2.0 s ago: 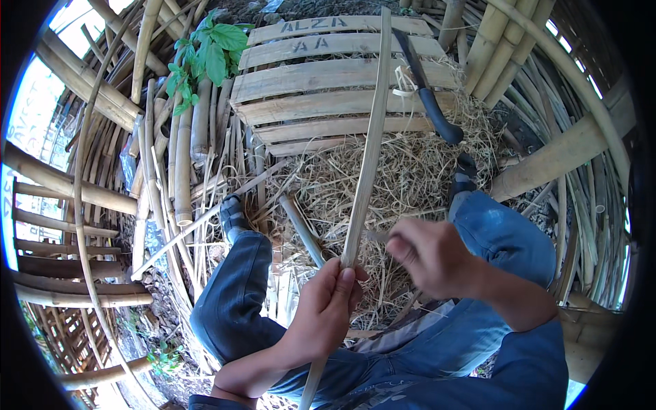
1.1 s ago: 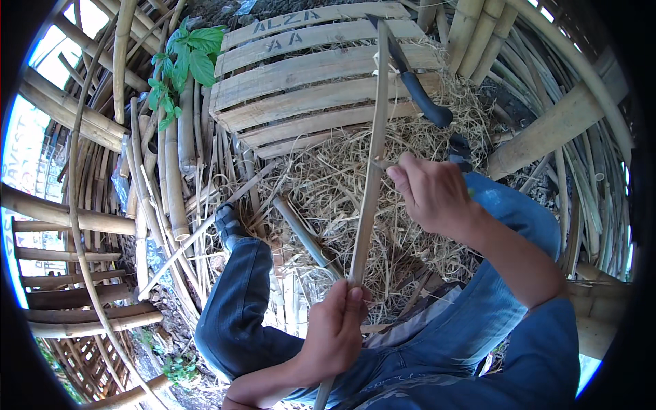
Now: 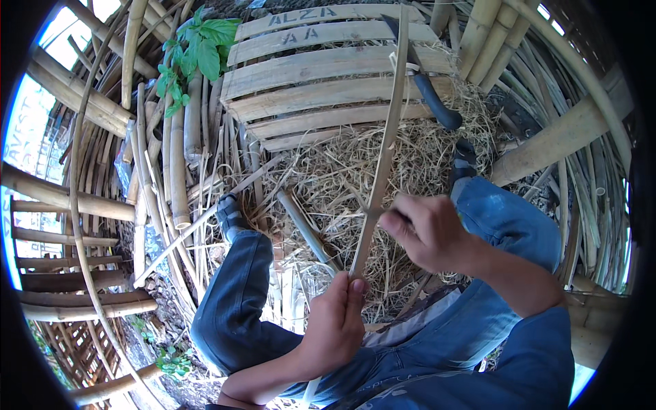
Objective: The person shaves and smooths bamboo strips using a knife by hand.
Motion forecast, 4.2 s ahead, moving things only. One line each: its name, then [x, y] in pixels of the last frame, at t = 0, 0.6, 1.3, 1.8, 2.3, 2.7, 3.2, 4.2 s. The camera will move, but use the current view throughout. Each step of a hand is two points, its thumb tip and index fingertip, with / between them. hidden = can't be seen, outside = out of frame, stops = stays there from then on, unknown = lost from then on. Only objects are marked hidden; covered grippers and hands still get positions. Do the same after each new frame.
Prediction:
long flat bamboo strip: [374, 210] [393, 209] [391, 204] [389, 205] [393, 203] [388, 208] [381, 213] [382, 218]
small green-handled knife: [392, 214] [378, 254] [387, 240] [390, 227] [497, 130] [407, 211] [430, 151] [423, 157]
left hand: [358, 283]/[365, 291] [363, 293]/[360, 290] [356, 295]/[353, 298] [355, 296]/[352, 299] [352, 309]/[349, 312] [352, 304]/[349, 305] [345, 305]/[346, 309] [349, 305]/[350, 317]
right hand: [386, 212]/[406, 216] [377, 253]/[378, 264] [381, 244]/[387, 258] [395, 223]/[391, 229] [483, 115]/[484, 131] [393, 221]/[408, 219] [419, 150]/[435, 166] [419, 159]/[428, 173]

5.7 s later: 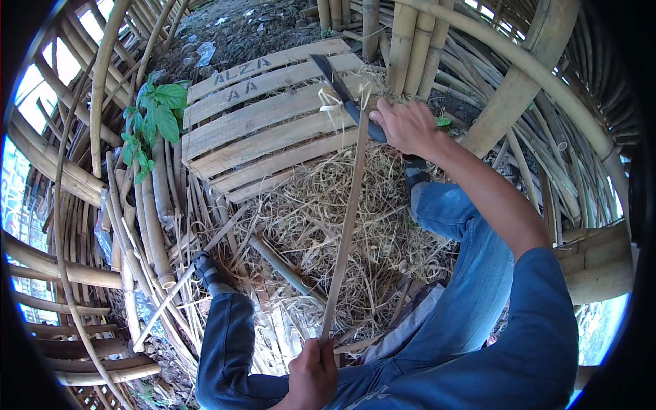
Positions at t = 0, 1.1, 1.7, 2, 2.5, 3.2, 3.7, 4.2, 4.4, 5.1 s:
long flat bamboo strip: [343, 251] [335, 252] [312, 224] [312, 217] [339, 221] [319, 217] [311, 219] [297, 223] [301, 223] [312, 223]
small green-handled knife: [395, 117] hidden [330, 238] [327, 230] [349, 157] [332, 225] [342, 200] [328, 219] [332, 199] [330, 245]
left hand: [330, 347]/[326, 350] [322, 327]/[334, 337] [310, 279]/[333, 286] [319, 262]/[337, 280] [344, 275]/[361, 296] [330, 271]/[332, 289] [315, 268]/[329, 285] [304, 264]/[313, 280] [305, 265]/[313, 281] [310, 272]/[321, 292]
right hand: [374, 113]/[386, 110] [409, 111]/[413, 117] [324, 236]/[343, 235] [316, 237]/[340, 226] [344, 158]/[357, 164] [318, 235]/[342, 223] [328, 206]/[350, 202] [316, 226]/[341, 213] [319, 210]/[345, 198] [329, 245]/[336, 261]

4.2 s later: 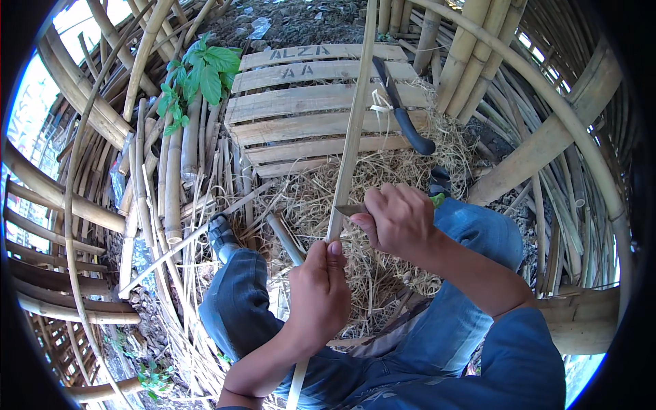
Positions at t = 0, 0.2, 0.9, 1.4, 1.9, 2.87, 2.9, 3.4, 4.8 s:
long flat bamboo strip: [339, 205] [342, 206] [352, 209] [362, 217] [353, 216] [263, 172] [265, 169] [283, 165] [282, 160]
small green-handled knife: [367, 209] [374, 192] [366, 232] [373, 242] [379, 229] hidden hidden hidden [460, 272]
left hand: [336, 244]/[339, 262] [338, 245]/[339, 263] [339, 254]/[342, 276] [344, 268]/[346, 294] [336, 269]/[340, 291] [258, 200]/[268, 219] [254, 199]/[264, 222] [274, 193]/[284, 218] [272, 184]/[281, 208]
right hand: [355, 212]/[379, 207] [361, 199]/[385, 195] [366, 232]/[367, 249] [370, 238]/[377, 257] [366, 237]/[379, 248] [473, 187]/[459, 189] [494, 196]/[480, 202] [454, 273]/[470, 285] [465, 260]/[448, 264]

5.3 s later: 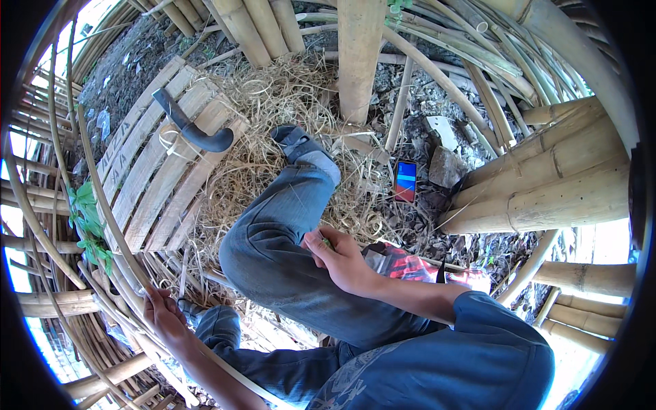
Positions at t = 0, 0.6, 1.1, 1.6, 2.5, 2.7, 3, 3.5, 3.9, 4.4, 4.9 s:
long flat bamboo strip: [134, 266] [137, 269] [148, 273] [174, 262] [181, 260] [186, 258] [185, 257] [185, 259] [184, 259] [166, 270] [153, 285]
small green-handled knife: [324, 242] [309, 247] [104, 229] [187, 265] [194, 276] [193, 271] [200, 266] [199, 250] [196, 245] [199, 254] [271, 284]
left hand: [145, 287]/[164, 295] [145, 287]/[163, 292] [157, 280]/[165, 274] [180, 283]/[199, 283] [194, 298]/[213, 304] [198, 297]/[216, 302] [201, 295]/[218, 303] [201, 298]/[221, 306] [200, 296]/[222, 304] [183, 298]/[205, 303] [164, 301]/[184, 303]
right hand: [309, 235]/[309, 252] [307, 233]/[305, 247] [109, 242]/[120, 241] [184, 269]/[201, 276] [189, 286]/[205, 277] [190, 281]/[205, 271] [196, 276]/[209, 264] [193, 267]/[201, 253] [192, 255]/[200, 245] [177, 249]/[191, 246] [246, 288]/[257, 296]

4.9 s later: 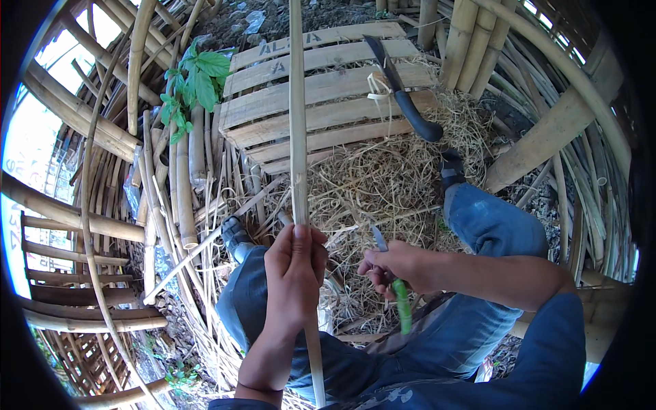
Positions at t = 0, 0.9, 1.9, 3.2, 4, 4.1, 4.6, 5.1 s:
long flat bamboo strip: [300, 200] [301, 197] [357, 201] [335, 216] [327, 218] [337, 217] [356, 219] [347, 221]
small green-handled knife: [393, 275] [386, 288] [380, 211] [372, 222] [402, 200] [374, 233] [358, 260] [365, 246]
left hand: [301, 225]/[323, 242] [298, 225]/[321, 240] [349, 252]/[359, 271] [329, 269]/[340, 287] [316, 277]/[332, 295] [321, 277]/[336, 295] [331, 283]/[343, 299] [329, 279]/[340, 295]
right hand: [365, 264]/[369, 276] [364, 268]/[365, 279] [375, 215]/[396, 214] [365, 231]/[393, 225] [395, 199]/[399, 214] [368, 240]/[373, 251] [354, 266]/[372, 278] [359, 254]/[381, 254]

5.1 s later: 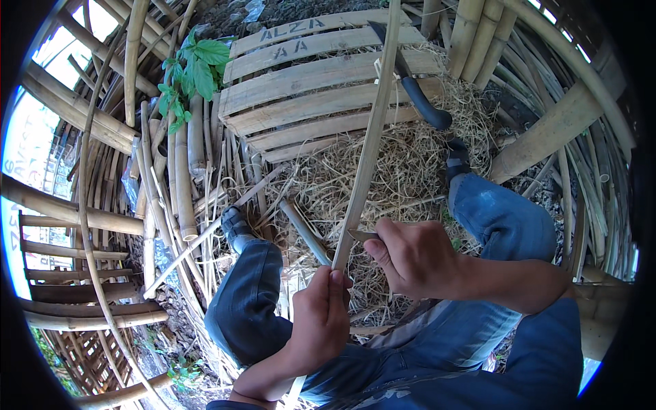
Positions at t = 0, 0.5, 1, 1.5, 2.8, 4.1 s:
long flat bamboo strip: [355, 210] [361, 217] [355, 217] [353, 215] [371, 212] [367, 215]
small green-handled knife: [374, 237] [374, 239] [374, 231] [402, 180] [385, 238] [394, 210]
left hand: [336, 271]/[347, 288] [344, 271]/[351, 289] [341, 270]/[349, 289] [337, 279]/[346, 296] [343, 281]/[353, 306] [342, 288]/[350, 307]
right hand: [368, 245]/[390, 245] [370, 245]/[387, 244] [366, 236]/[385, 229] [401, 180]/[414, 194] [380, 240]/[386, 246] [386, 216]/[406, 213]

